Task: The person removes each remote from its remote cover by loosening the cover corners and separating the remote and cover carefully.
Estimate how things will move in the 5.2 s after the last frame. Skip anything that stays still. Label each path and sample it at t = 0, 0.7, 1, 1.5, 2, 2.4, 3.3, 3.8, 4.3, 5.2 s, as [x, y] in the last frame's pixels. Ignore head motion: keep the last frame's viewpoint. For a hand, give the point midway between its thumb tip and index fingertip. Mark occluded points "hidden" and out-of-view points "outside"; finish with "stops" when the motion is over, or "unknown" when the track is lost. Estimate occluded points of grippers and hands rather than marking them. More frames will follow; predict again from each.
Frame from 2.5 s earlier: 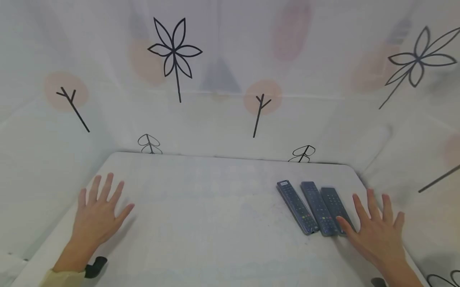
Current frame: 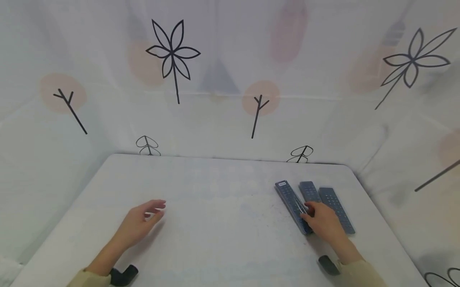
black remote control: [293, 206] [290, 206] [288, 206] [276, 212] [260, 219] [249, 222] [239, 225] [237, 225] [234, 222] [232, 214]
translucent plastic remote cover: [293, 206] [290, 206] [288, 206] [276, 212] [260, 219] [249, 222] [239, 225] [237, 225] [234, 222] [233, 218]
left hand: [170, 208] [189, 210] [192, 208] [198, 201] [210, 198] [224, 200] [229, 201] [229, 199] [229, 199] [232, 194]
right hand: [313, 212] [308, 211] [305, 210] [292, 216] [276, 222] [265, 225] [255, 230] [251, 230] [249, 227] [238, 203]

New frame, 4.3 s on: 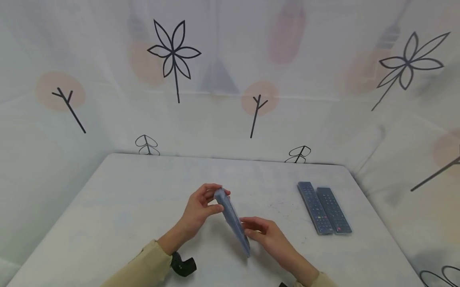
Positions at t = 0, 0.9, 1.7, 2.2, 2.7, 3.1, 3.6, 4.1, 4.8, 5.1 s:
black remote control: [234, 221] [232, 213] [233, 207] [233, 208] [235, 209] [236, 209] stops
left hand: [229, 197] [233, 193] [234, 192] [239, 195] [243, 197] [243, 193] stops
right hand: [249, 225] [238, 202] [239, 197] [242, 198] [244, 197] [245, 195] [245, 192] [246, 192] [251, 190] [250, 190]

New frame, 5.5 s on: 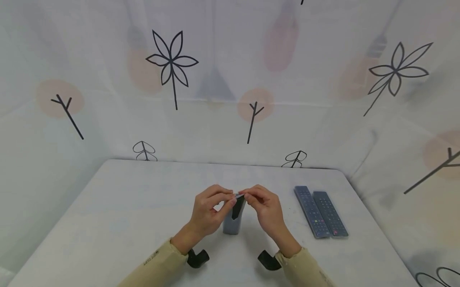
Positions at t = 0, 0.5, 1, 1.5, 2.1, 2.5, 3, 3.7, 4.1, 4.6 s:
left hand: [242, 200] [241, 201] [241, 199] [241, 200] [238, 200] [237, 200] [236, 196] [235, 193] [235, 195] [232, 195]
right hand: [249, 195] [244, 195] [247, 193] [243, 203] [243, 203] [244, 202] [245, 201] stops

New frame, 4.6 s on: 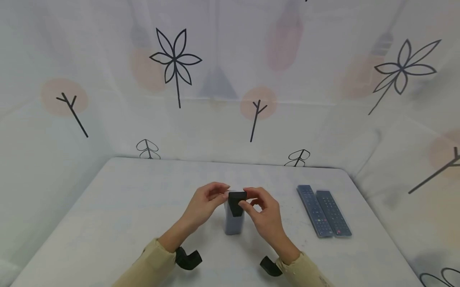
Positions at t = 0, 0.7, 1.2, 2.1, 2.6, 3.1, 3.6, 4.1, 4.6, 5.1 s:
left hand: [234, 193] [236, 203] [232, 202] [231, 211] [231, 215] [232, 220] [231, 223] stops
right hand: [248, 197] [253, 201] [252, 205] [251, 212] [251, 215] [250, 221] [249, 224] [250, 225] [249, 222] [251, 213]

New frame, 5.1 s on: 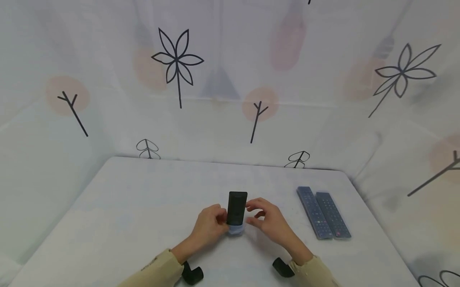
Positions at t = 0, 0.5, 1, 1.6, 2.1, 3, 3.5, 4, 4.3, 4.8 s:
black remote control: [236, 214] [235, 215] [237, 214] [238, 213] [238, 213] [243, 208] [243, 200] stops
translucent plastic remote cover: [235, 230] [235, 230] [236, 229] [233, 229] [233, 228] [228, 214] [224, 204] [222, 199] [220, 197] [218, 196]
left hand: [232, 226] [232, 226] [232, 224] [232, 217] [235, 208] [231, 205] [224, 198] stops
right hand: [251, 214] [247, 202] [248, 201] [250, 199] [250, 200] [259, 196] [265, 191] [270, 190] [272, 193] [271, 200]

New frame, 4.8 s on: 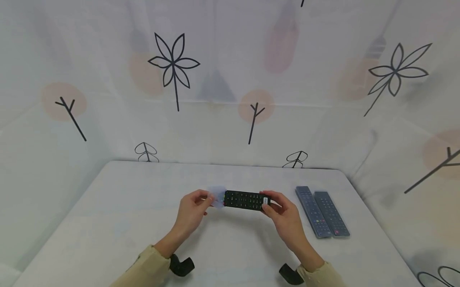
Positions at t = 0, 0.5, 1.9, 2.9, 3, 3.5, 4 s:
black remote control: [242, 200] [241, 204] [247, 205] [251, 207] [251, 206] [253, 208] [254, 208]
translucent plastic remote cover: [216, 197] [217, 200] [216, 201] [214, 201] [214, 201] [209, 201] [207, 201]
left hand: [220, 198] [220, 198] [215, 198] [209, 196] [209, 195] [204, 195] [202, 193]
right hand: [269, 200] [268, 205] [279, 206] [282, 208] [283, 207] stops

